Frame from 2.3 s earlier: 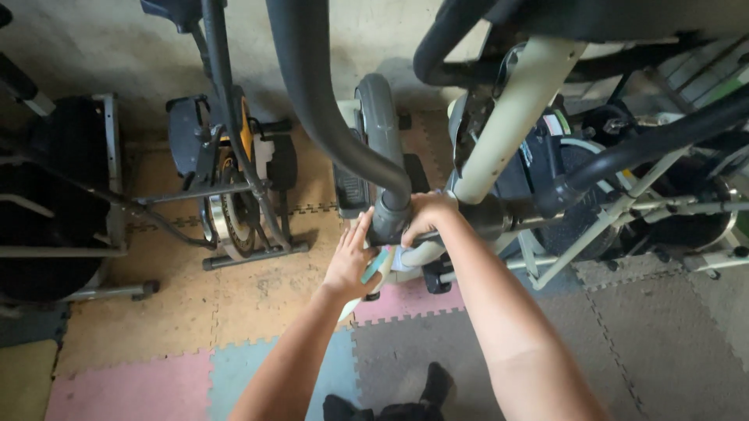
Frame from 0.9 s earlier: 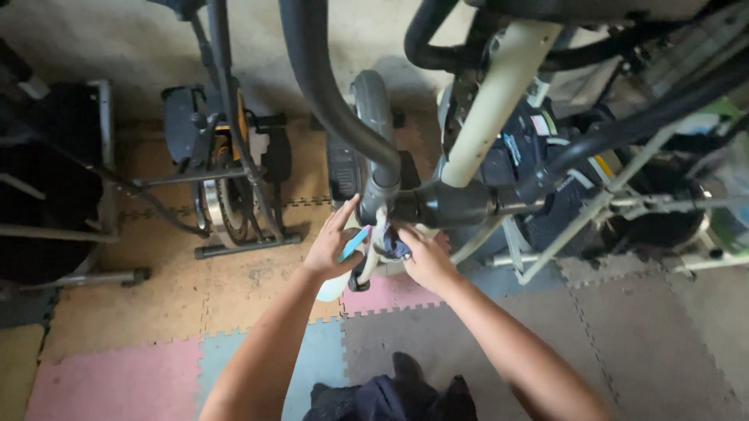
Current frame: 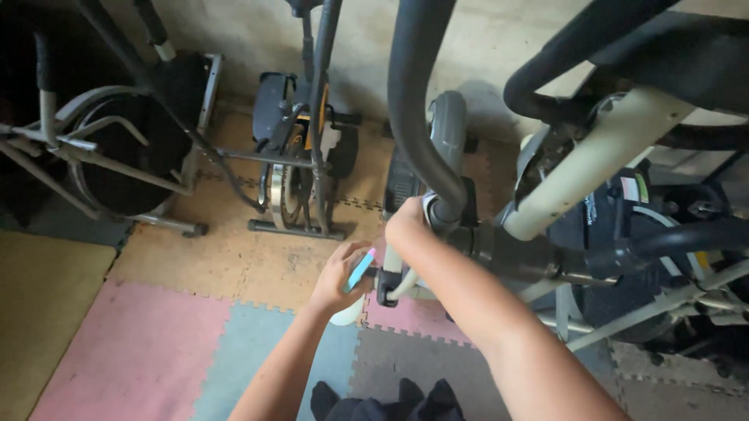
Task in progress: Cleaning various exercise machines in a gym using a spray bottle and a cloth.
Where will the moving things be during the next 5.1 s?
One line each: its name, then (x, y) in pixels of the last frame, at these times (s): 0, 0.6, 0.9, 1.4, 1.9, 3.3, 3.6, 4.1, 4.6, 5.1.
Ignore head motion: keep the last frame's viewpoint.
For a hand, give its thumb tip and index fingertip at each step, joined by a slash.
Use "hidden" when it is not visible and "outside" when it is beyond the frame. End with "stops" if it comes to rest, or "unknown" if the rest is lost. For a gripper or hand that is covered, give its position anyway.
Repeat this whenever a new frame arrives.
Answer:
white spray bottle with blue and pink nozzle: (352, 296) (358, 290) (384, 285) (425, 294) (414, 307) (420, 305) (410, 306) (383, 273) (389, 247) (377, 270)
white and blue-grey cleaning cloth: (428, 210) (426, 221) (437, 248) (494, 249) (454, 218) (467, 199) (463, 205) (483, 234) outside (491, 23)
left hand: (367, 279)/(372, 259) (373, 272)/(381, 253) (400, 271)/(408, 246) (441, 279)/(454, 262) (436, 283)/(443, 258) (444, 284)/(447, 259) (435, 285)/(447, 255) (405, 265)/(420, 237) (410, 234)/(433, 218) (402, 256)/(421, 243)
right hand: (423, 225)/(419, 216) (414, 246)/(402, 228) (443, 258)/(415, 244) (521, 267)/(479, 247) (437, 245)/(485, 202) (438, 205)/(473, 186) (437, 210)/(489, 193) (469, 239)/(510, 230) outside (438, 44)/outside

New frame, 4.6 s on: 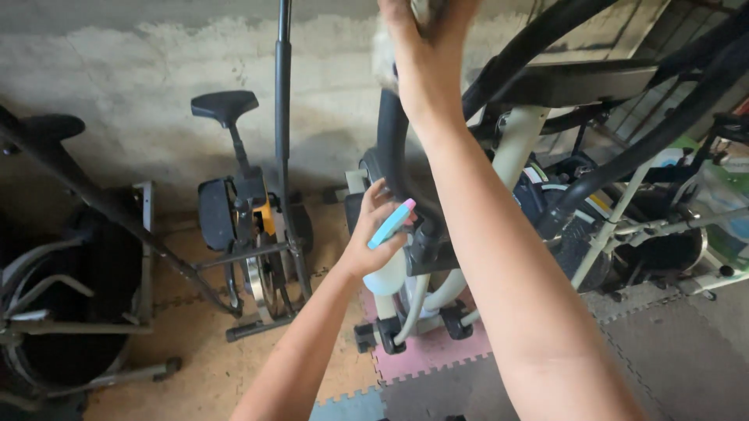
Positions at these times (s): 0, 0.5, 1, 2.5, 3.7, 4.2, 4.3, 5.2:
white spray bottle with blue and pink nozzle: (386, 257) (383, 283) (403, 288) (405, 252) (380, 265) (408, 241) (413, 236) (410, 230)
white and blue-grey cleaning cloth: (398, 41) (403, 90) (399, 171) (454, 26) (403, 190) (450, 206) (467, 189) (424, 196)
left hand: (397, 240)/(408, 222) (396, 263)/(405, 246) (409, 264)/(414, 247) (413, 231)/(418, 214) (386, 241)/(389, 224) (414, 221)/(421, 200) (418, 212)/(427, 192) (417, 215)/(427, 199)
right hand: (403, 13)/outside (375, 108)/(434, 66) (385, 196)/(397, 153) (429, 63)/(478, 12) (408, 217)/(398, 203) (471, 202)/(468, 212) (491, 178)/(480, 191) (429, 187)/(417, 200)

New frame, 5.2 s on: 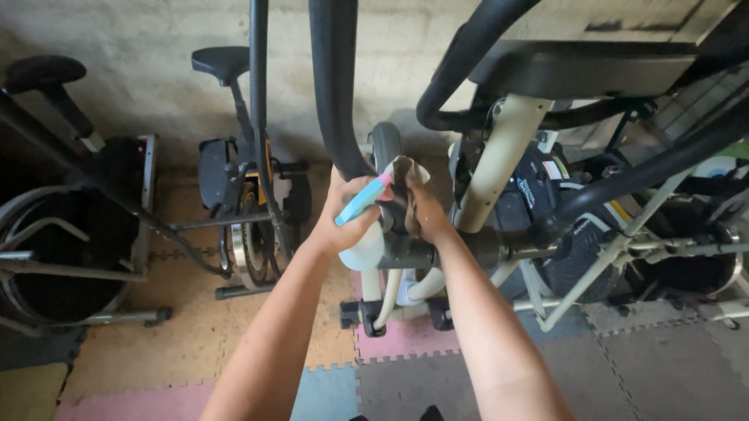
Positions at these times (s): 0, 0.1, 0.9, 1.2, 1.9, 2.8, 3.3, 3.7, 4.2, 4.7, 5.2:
white spray bottle with blue and pink nozzle: (362, 230) (360, 231) (335, 236) (327, 279) (405, 280) (415, 282) (406, 284) stops
white and blue-grey cleaning cloth: (408, 187) (408, 188) (399, 246) (417, 261) (500, 199) (451, 196) (470, 154) (457, 238) (535, 135) (491, 190) (442, 222)
left hand: (372, 215)/(384, 199) (371, 213)/(383, 196) (348, 215)/(357, 198) (346, 253)/(350, 233) (427, 259)/(431, 238) (433, 264)/(437, 250) (426, 266)/(431, 254) (426, 266)/(430, 239) (421, 270)/(426, 250) stops
right hand: (414, 178)/(403, 189) (415, 179)/(401, 183) (391, 249)/(396, 242) (412, 262)/(409, 254) (509, 204)/(511, 197) (466, 206)/(456, 198) (478, 182)/(463, 159) (468, 256)/(464, 241) (524, 142)/(530, 133) (475, 199)/(487, 184) (462, 225)/(460, 221)

